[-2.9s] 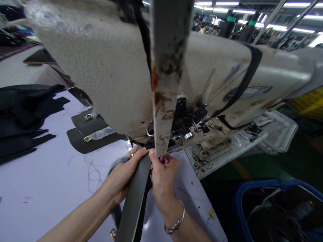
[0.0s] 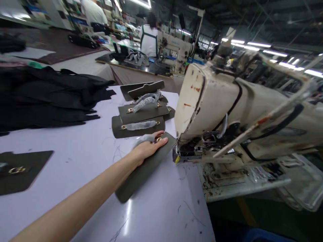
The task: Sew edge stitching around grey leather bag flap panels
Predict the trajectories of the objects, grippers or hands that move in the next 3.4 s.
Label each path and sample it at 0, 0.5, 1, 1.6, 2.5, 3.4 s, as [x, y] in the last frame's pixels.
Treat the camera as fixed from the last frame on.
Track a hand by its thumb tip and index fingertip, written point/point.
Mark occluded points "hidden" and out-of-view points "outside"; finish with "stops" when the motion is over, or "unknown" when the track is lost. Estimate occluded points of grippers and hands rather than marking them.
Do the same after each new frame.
grey leather flap panel with wrapped handle: [18, 172] [18, 172] [78, 160] [133, 176] [149, 149] [146, 136]
pink thread snips: hidden hidden [168, 212] [176, 185] [188, 169] [188, 167]

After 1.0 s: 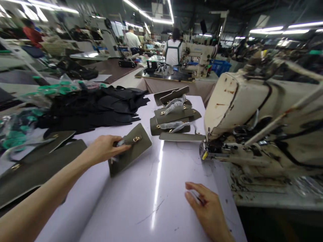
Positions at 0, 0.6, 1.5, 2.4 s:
grey leather flap panel with wrapped handle: [127, 149] [165, 166] [176, 145] [173, 134]
pink thread snips: [198, 197] [206, 173] [215, 163] [215, 161]
left hand: [131, 147]/[121, 149] [162, 147]/[161, 144] [187, 143]/[181, 139] [191, 136]/[183, 131]
right hand: [188, 193]/[186, 186] [189, 170]/[184, 165] [201, 155]/[201, 171] [204, 149]/[196, 159]

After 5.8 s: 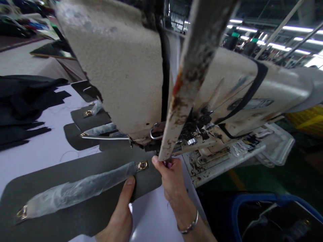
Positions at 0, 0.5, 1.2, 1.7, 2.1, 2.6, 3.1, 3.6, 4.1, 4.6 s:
grey leather flap panel with wrapped handle: [110, 142] [110, 142] [104, 135] [103, 134] [100, 132] [86, 86] stops
grey leather flap panel with wrapped handle: [83, 194] [128, 176] [96, 185] [96, 185] [96, 185] [119, 180] [123, 182] stops
pink thread snips: [168, 163] [169, 161] [132, 164] [127, 158] [130, 154] [174, 172] [170, 164] [174, 161] [174, 163] [172, 174]
left hand: [133, 183]/[123, 170] [137, 209]/[144, 214] [109, 148]/[117, 132] [107, 149]/[116, 133] [104, 145]/[113, 130] [127, 149]/[129, 141] [146, 185]/[154, 197] [150, 179]/[153, 195] [151, 180]/[156, 186] unknown
right hand: [155, 157]/[160, 170] [159, 155]/[165, 172] [138, 151]/[121, 151] [134, 148]/[119, 149] [136, 148]/[124, 152] [156, 167]/[156, 175] [157, 160]/[160, 172] [158, 164]/[158, 171] [156, 171]/[157, 169] [158, 173]/[158, 183]

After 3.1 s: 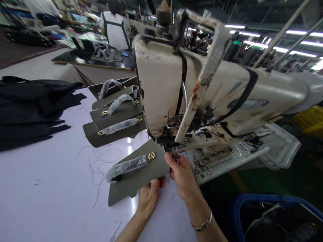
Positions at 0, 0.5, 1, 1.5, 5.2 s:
pink thread snips: [177, 158] [180, 156] [180, 157] [178, 168] hidden
left hand: [155, 176]/[161, 189] [158, 171]/[160, 186] [159, 172]/[163, 179] unknown
right hand: [165, 154]/[167, 165] [166, 157]/[166, 165] [164, 163]/[165, 163] [166, 166]/[165, 176] unknown

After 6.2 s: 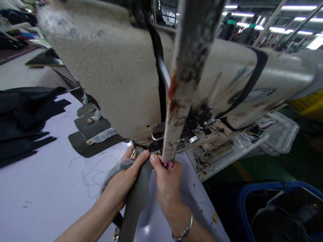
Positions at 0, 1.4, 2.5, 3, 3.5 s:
grey leather flap panel with wrapped handle: [135, 198] [161, 193] [164, 198] [163, 188] [159, 181]
pink thread snips: [169, 164] [179, 161] [185, 166] [181, 158] hidden
left hand: [150, 152]/[141, 147] [139, 189]/[137, 179] [157, 172]/[156, 174] [155, 163]/[155, 165] [151, 154]/[151, 154]
right hand: [153, 156]/[152, 166] [158, 166]/[159, 173] [167, 169]/[168, 182] [163, 161]/[168, 168] [162, 152]/[162, 159]

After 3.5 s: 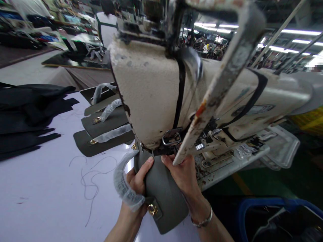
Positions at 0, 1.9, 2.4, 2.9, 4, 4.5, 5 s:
grey leather flap panel with wrapped handle: [159, 187] [136, 176] [136, 174] [137, 176] [148, 174] stops
right hand: [163, 157]/[163, 164] [159, 159]/[157, 171] [159, 159]/[156, 167] [155, 159]/[155, 174] [158, 162]/[159, 168] [158, 161]/[159, 166] [159, 165]/[168, 180]

